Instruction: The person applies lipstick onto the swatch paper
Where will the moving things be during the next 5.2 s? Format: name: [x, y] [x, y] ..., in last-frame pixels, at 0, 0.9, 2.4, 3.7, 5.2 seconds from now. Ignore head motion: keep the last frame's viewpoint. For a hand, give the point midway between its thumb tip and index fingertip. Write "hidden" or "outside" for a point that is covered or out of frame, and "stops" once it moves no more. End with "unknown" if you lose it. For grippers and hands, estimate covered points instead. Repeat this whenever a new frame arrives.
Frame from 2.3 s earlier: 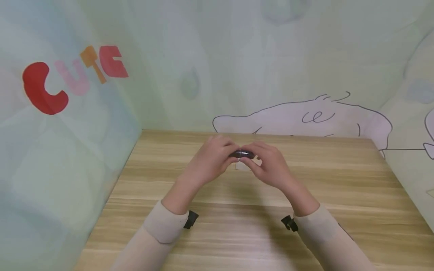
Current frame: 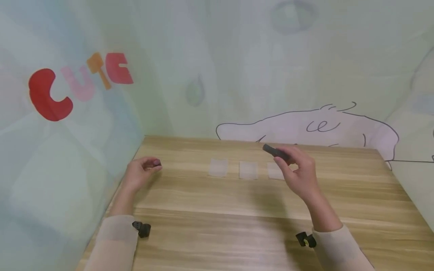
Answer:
black lipstick tube: [275, 152] [274, 154] [265, 153] [253, 160] [252, 155]
small dark pinkish lipstick cap: [157, 163] [161, 171] stops
left hand: [153, 163] [158, 172] [232, 156] [245, 160] [211, 156]
right hand: [266, 154] [265, 156] [257, 154] [246, 161] [249, 154]

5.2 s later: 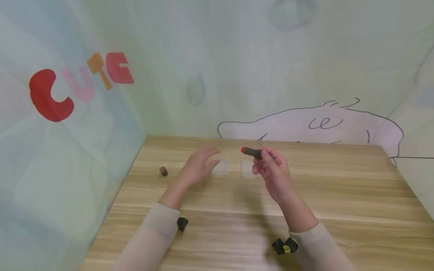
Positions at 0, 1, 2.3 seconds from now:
black lipstick tube: [254, 153] [252, 153] [234, 153]
left hand: [212, 155] [210, 169] [210, 170]
right hand: [250, 152] [249, 152] [225, 152]

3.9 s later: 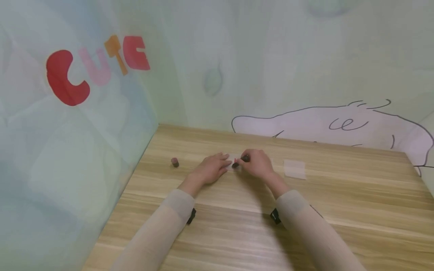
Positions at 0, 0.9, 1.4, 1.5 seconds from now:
black lipstick tube: [241, 161] [244, 155] [257, 147] [262, 147]
right hand: [231, 160] [234, 154] [247, 146] [249, 145]

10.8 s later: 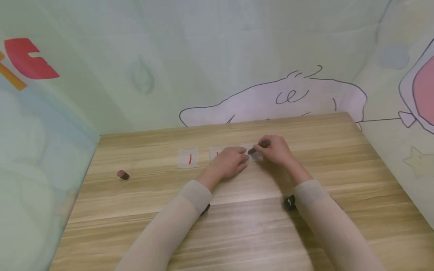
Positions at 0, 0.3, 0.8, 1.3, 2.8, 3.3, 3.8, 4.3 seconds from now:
black lipstick tube: [258, 148] [258, 148] [258, 150] [262, 142] [245, 128] [232, 129] [224, 131] [220, 134]
left hand: [240, 161] [240, 161] [240, 161] [240, 162] [228, 134] [220, 131] [212, 132] [209, 135]
right hand: [247, 146] [248, 147] [248, 148] [253, 140] [241, 125] [228, 128] [220, 133] [217, 136]

